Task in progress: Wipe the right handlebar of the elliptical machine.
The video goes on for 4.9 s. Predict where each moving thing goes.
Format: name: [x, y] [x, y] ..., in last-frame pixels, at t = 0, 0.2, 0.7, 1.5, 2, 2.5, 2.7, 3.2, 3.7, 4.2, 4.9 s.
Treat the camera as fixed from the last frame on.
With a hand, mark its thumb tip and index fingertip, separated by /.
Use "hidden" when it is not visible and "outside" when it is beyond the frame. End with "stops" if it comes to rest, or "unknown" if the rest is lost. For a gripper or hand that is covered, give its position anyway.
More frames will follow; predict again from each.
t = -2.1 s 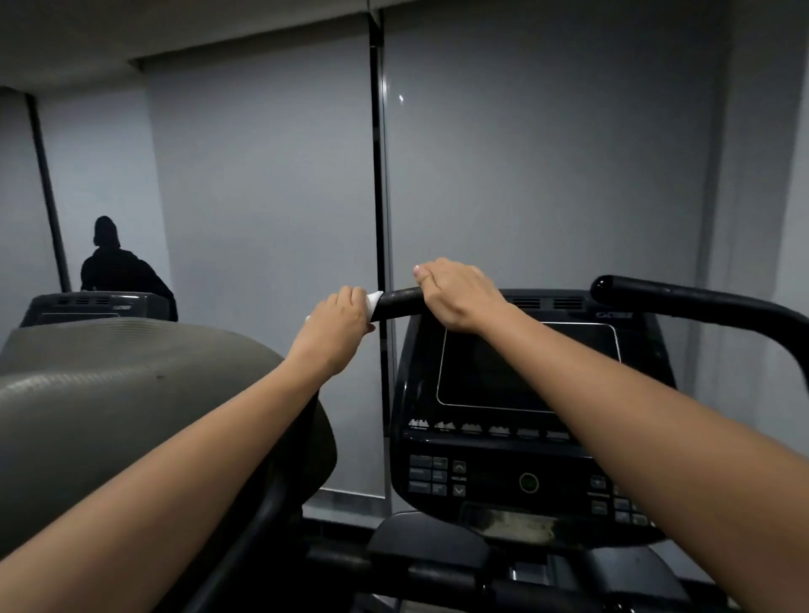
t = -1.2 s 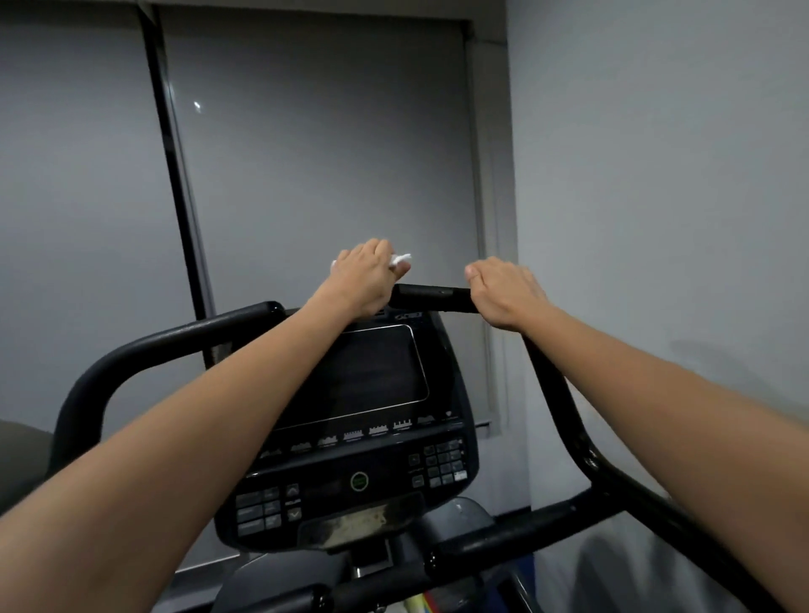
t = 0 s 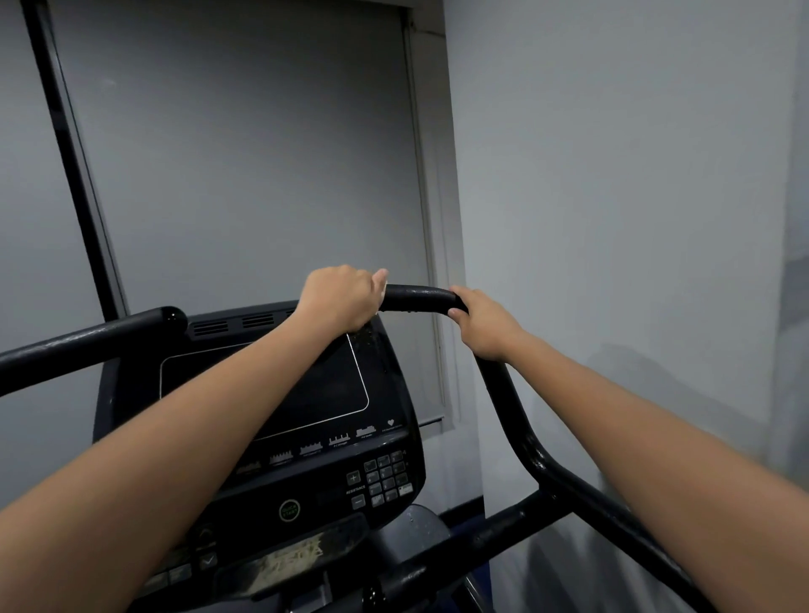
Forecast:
white cleaning wipe: [382, 291] [333, 283] hidden hidden [426, 294] [398, 295] [438, 298] [417, 297] [443, 297] [479, 322] [490, 358]
left hand: [373, 275]/[362, 286] [389, 280]/[384, 287] [367, 274]/[358, 289] [371, 273]/[362, 288] [427, 304]/[402, 298] [390, 306]/[379, 288] [426, 313]/[418, 295] [408, 315]/[400, 289] [434, 311]/[424, 292] [479, 337]/[469, 307] [535, 406]/[502, 408]
right hand: [453, 307]/[448, 290] [452, 307]/[448, 295] [457, 313]/[456, 307] [460, 319]/[461, 309] [463, 322]/[465, 315] [469, 335]/[471, 319] [469, 340]/[472, 318] [473, 351]/[478, 331] [477, 361]/[482, 344] [511, 435]/[518, 427] [529, 466]/[549, 466]

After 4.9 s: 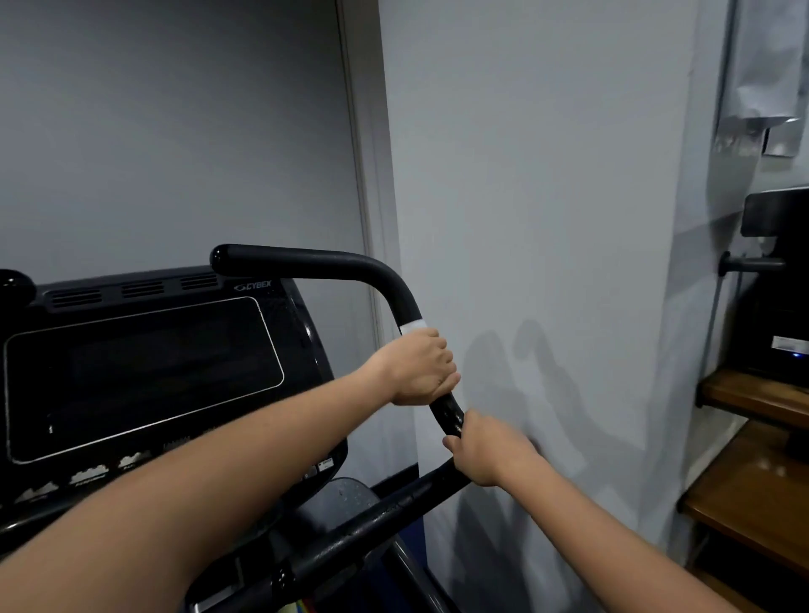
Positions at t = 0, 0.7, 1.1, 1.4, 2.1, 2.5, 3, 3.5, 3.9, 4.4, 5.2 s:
white cleaning wipe: [413, 327] [401, 297] [406, 299] [383, 291] [326, 271] [305, 260] [345, 261] [337, 262] [394, 278] [396, 277] [371, 275]
left hand: [456, 373]/[425, 377] [427, 336]/[410, 345] [443, 349]/[418, 346] [380, 265]/[378, 277] [324, 253]/[316, 249] [280, 258]/[280, 251] [344, 276]/[328, 257] [333, 278]/[317, 257] [370, 273]/[377, 266] [411, 312]/[400, 315] [425, 292]/[396, 289]
right hand: [448, 432]/[468, 430] [446, 434]/[468, 433] [463, 444]/[482, 446] [460, 439]/[478, 442] [472, 456]/[483, 443] [488, 467]/[508, 463] [491, 468]/[511, 466] [480, 465]/[501, 456] [477, 460]/[502, 453] stops

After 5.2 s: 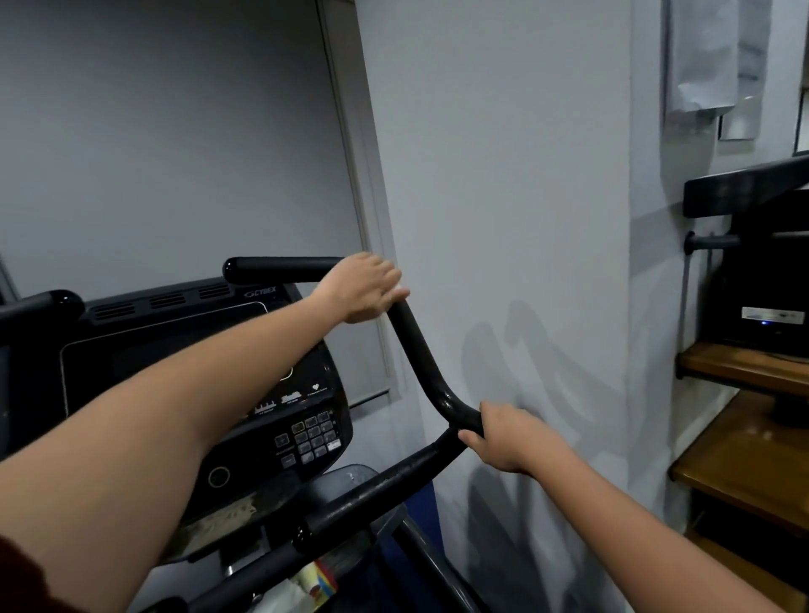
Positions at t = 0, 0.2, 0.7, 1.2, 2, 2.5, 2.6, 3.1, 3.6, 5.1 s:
white cleaning wipe: [362, 276] [356, 276] [380, 290] [402, 304] [379, 284] [428, 378] [427, 375] [389, 290] [422, 366] [444, 456]
left hand: [409, 287]/[385, 287] [356, 261]/[344, 263] [351, 252]/[339, 269] [438, 338]/[420, 346] [389, 270]/[395, 291] [448, 371]/[445, 396] [444, 366]/[440, 393] [406, 283]/[388, 299] [445, 360]/[443, 385] [464, 481]/[427, 449]
right hand: [463, 429]/[486, 425] [462, 431]/[486, 429] [461, 427]/[482, 424] [461, 428]/[483, 428] [460, 428]/[485, 426] [461, 430]/[484, 430] [462, 429]/[485, 429] [460, 428]/[484, 428] [460, 429]/[483, 428] [479, 420]/[488, 438]

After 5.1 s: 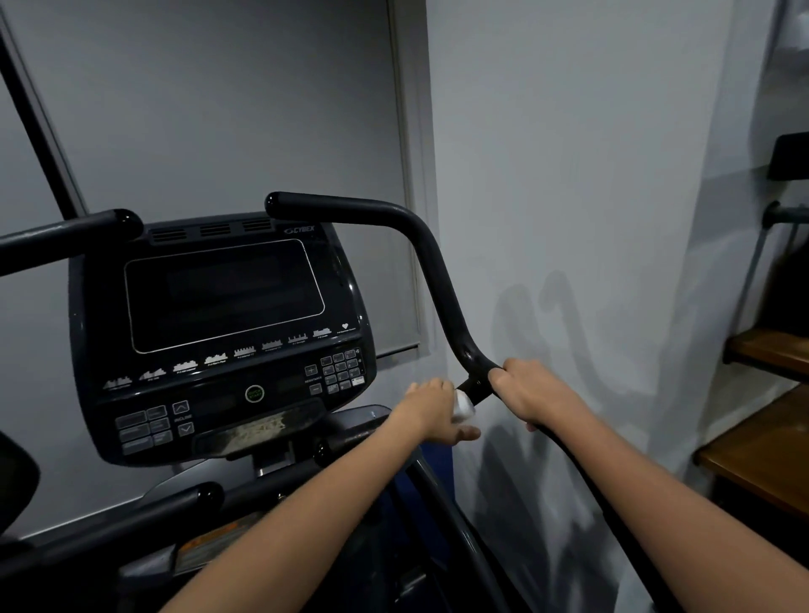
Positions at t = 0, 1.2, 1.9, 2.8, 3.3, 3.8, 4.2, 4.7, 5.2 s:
white cleaning wipe: [461, 404] [408, 421] [431, 418] [444, 414] [367, 435] [448, 404] [351, 439] [450, 406] [364, 434]
left hand: [477, 429]/[446, 396] [412, 438]/[388, 416] [426, 421]/[417, 407] [443, 428]/[431, 394] [387, 451]/[354, 436] [458, 419]/[430, 402] [370, 455]/[339, 448] [450, 423]/[433, 400] [384, 456]/[353, 450]

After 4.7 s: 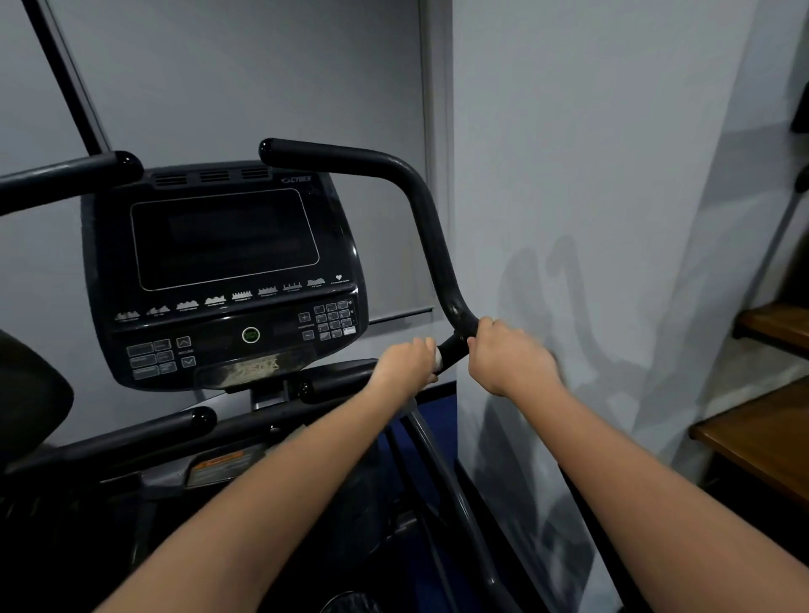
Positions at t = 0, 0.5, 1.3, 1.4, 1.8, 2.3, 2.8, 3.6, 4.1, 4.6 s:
white cleaning wipe: [436, 359] [349, 377] [386, 368] [359, 373] [405, 368] [379, 362] [424, 267] [463, 303] [474, 313] [453, 277]
left hand: [434, 375]/[420, 352] [364, 398]/[339, 391] [402, 382]/[373, 375] [378, 386]/[348, 386] [399, 373]/[390, 359] [393, 365]/[372, 375] [437, 262]/[418, 269] [487, 316]/[435, 303] [475, 311]/[477, 288] [474, 292]/[474, 273]
right hand: [473, 331]/[486, 333] [474, 335]/[487, 336] [475, 334]/[489, 336] [476, 336]/[490, 338] [478, 336]/[489, 338] [476, 339]/[491, 339] [497, 376]/[525, 350] [519, 407]/[531, 368] [527, 412]/[533, 369] [531, 416]/[535, 367]

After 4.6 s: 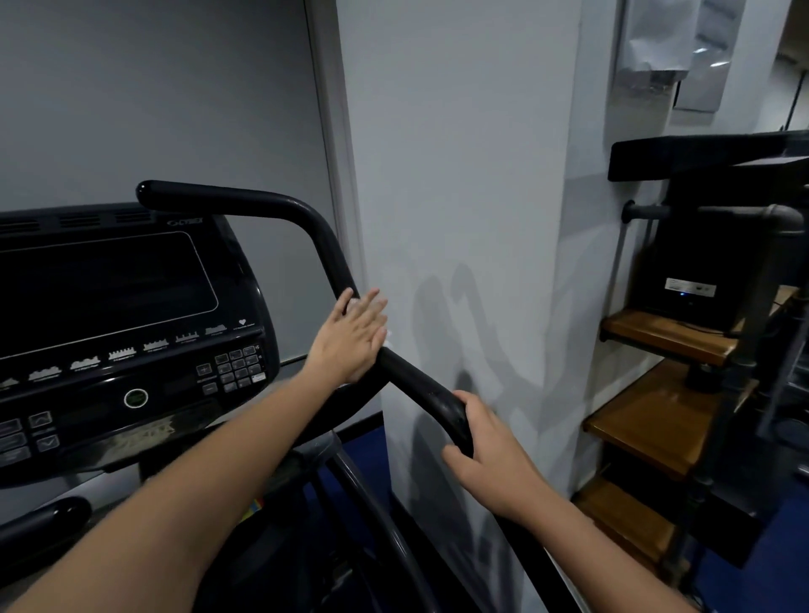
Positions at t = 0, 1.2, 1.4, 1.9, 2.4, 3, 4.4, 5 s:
white cleaning wipe: [363, 312] [427, 372] [391, 349] [479, 418] hidden hidden [434, 397] [418, 378]
left hand: [383, 325]/[383, 306] [422, 356]/[405, 383] [386, 348]/[388, 349] [474, 394]/[447, 420] [451, 413]/[428, 427] [430, 365]/[407, 381] [453, 397]/[464, 401] [434, 380]/[441, 381]
right hand: [445, 439]/[444, 391] [454, 448]/[463, 430] [453, 449]/[464, 432] [484, 508]/[503, 502] [511, 554]/[532, 550] [511, 555]/[530, 549] [515, 562]/[530, 551] [514, 564]/[537, 552]

